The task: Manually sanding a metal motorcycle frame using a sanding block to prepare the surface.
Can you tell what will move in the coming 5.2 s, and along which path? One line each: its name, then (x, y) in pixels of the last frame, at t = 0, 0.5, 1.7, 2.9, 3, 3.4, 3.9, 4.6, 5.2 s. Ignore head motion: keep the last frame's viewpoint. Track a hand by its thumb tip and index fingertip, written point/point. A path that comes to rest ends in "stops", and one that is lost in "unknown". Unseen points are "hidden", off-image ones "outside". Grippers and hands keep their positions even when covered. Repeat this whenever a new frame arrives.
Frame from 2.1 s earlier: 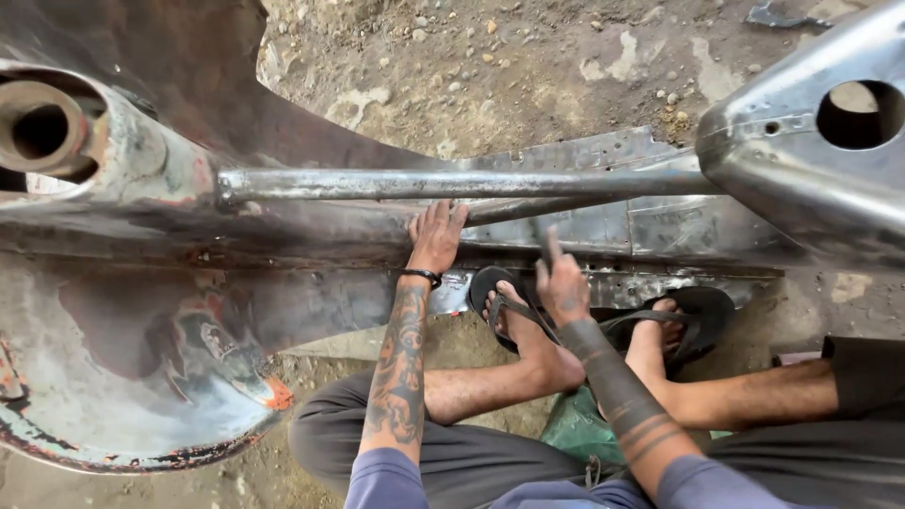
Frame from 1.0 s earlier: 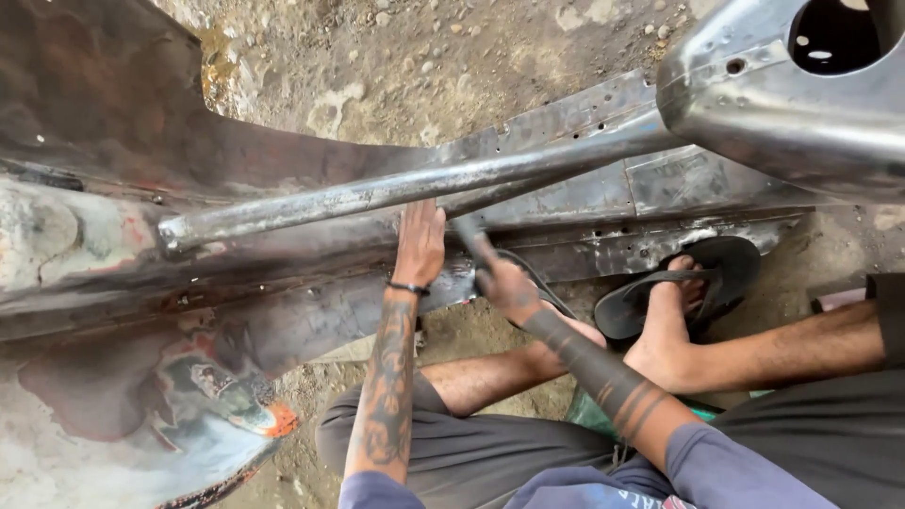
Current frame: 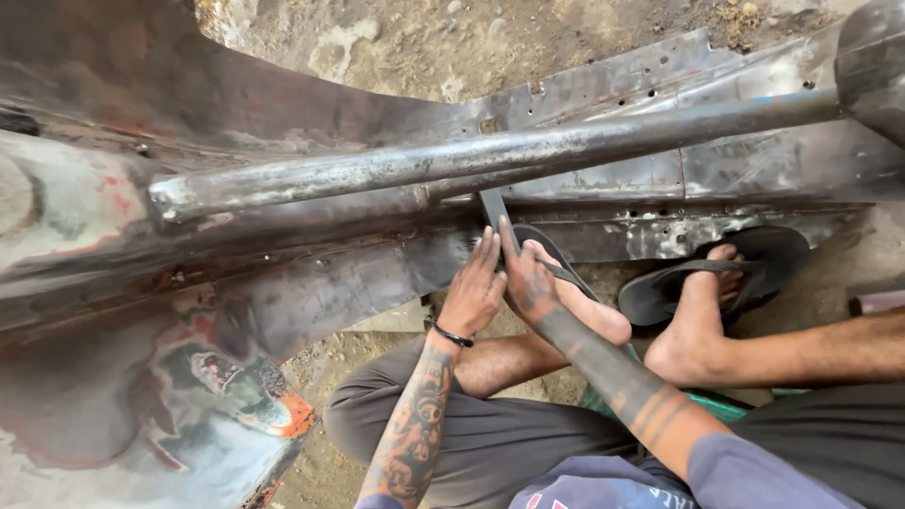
flat gray sanding bar: (496, 218) (490, 210) (503, 212) (653, 213) (665, 210) (639, 232) (502, 249) (493, 241) (508, 243)
left hand: (500, 279)/(499, 236) (500, 253)/(485, 224) (494, 269)/(473, 245) unknown
right hand: (507, 269)/(505, 221) (485, 248)/(490, 206) (503, 244)/(500, 200) (650, 252)/(665, 198) (654, 259)/(673, 207) (631, 248)/(642, 208) (503, 273)/(509, 235) (484, 213)/(487, 178) (483, 197)/(481, 168)

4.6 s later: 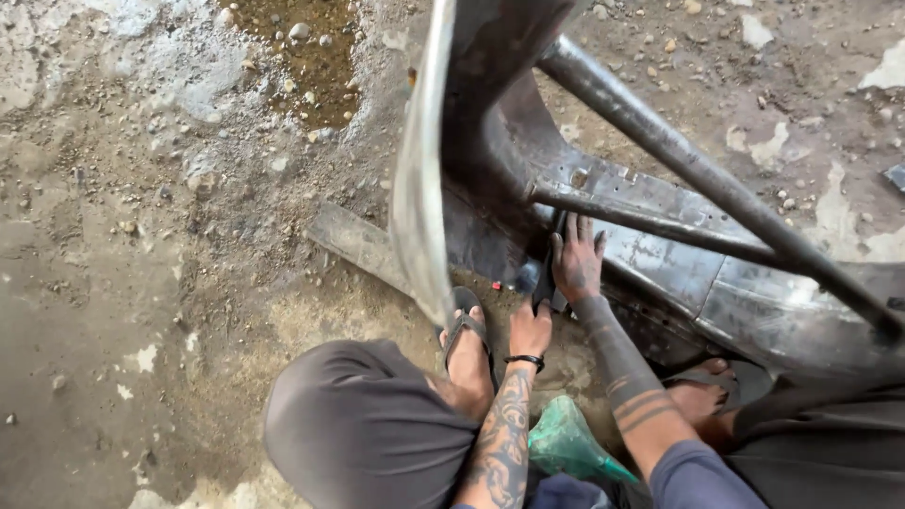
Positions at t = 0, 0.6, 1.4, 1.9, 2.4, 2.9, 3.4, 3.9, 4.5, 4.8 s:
flat gray sanding bar: (549, 262) (552, 272) (565, 284) (554, 283) (557, 281) (559, 278) (561, 271) (552, 273) (558, 275) (562, 272)
left hand: (543, 301)/(540, 300) (535, 296)/(548, 311) (570, 337)/(566, 324) (575, 361)/(574, 344) (590, 329)/(587, 328) (585, 333)/(576, 330) (581, 323)/(574, 321) (568, 323)/(572, 334) (577, 312)/(581, 335) (573, 314)/(576, 330)
right hand: (554, 236)/(571, 213) (557, 224)/(568, 203) (561, 233)/(570, 207) (554, 249)/(563, 220) (555, 238)/(563, 212) (558, 232)/(564, 206) (554, 224)/(558, 208) (550, 238)/(556, 212) stops

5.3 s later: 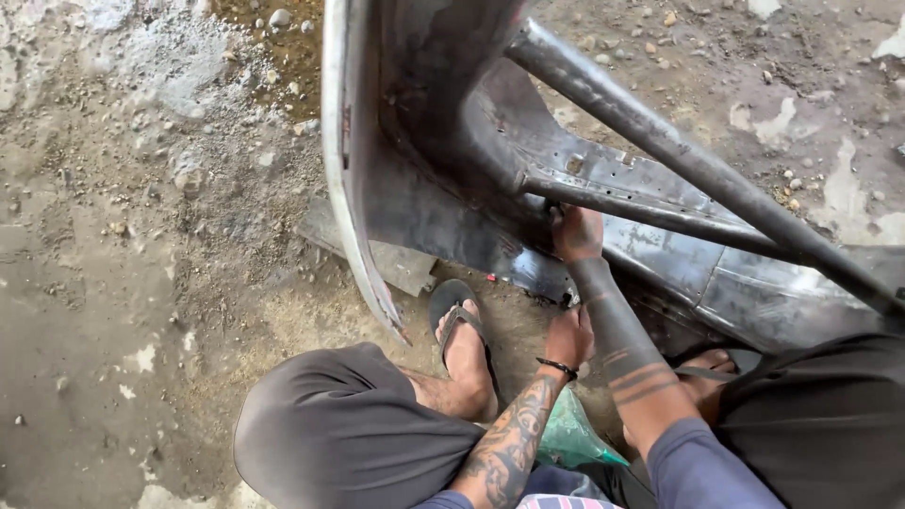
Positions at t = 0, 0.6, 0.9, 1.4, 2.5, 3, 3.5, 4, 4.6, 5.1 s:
flat gray sanding bar: (566, 266) (563, 260) (568, 262) (567, 262) (607, 267) (578, 271) (570, 240) (565, 232) (566, 201) (570, 224)
left hand: (584, 309)/(588, 325) (583, 307)/(586, 321) (588, 306)/(591, 322) (584, 306)/(592, 330) (619, 331)/(603, 302) (576, 314)/(567, 302) (550, 275)/(549, 285) (546, 262)/(546, 271) (537, 254)/(541, 252) (546, 276)/(548, 260)
right hand: (550, 208)/(554, 200) (551, 214)/(560, 198) (554, 215)/(562, 208) (552, 212)/(560, 206) (606, 269)/(619, 244) (572, 291)/(567, 294) (556, 258)/(542, 262) (555, 240)/(546, 251) (554, 249)/(548, 247) (564, 239)/(559, 241)

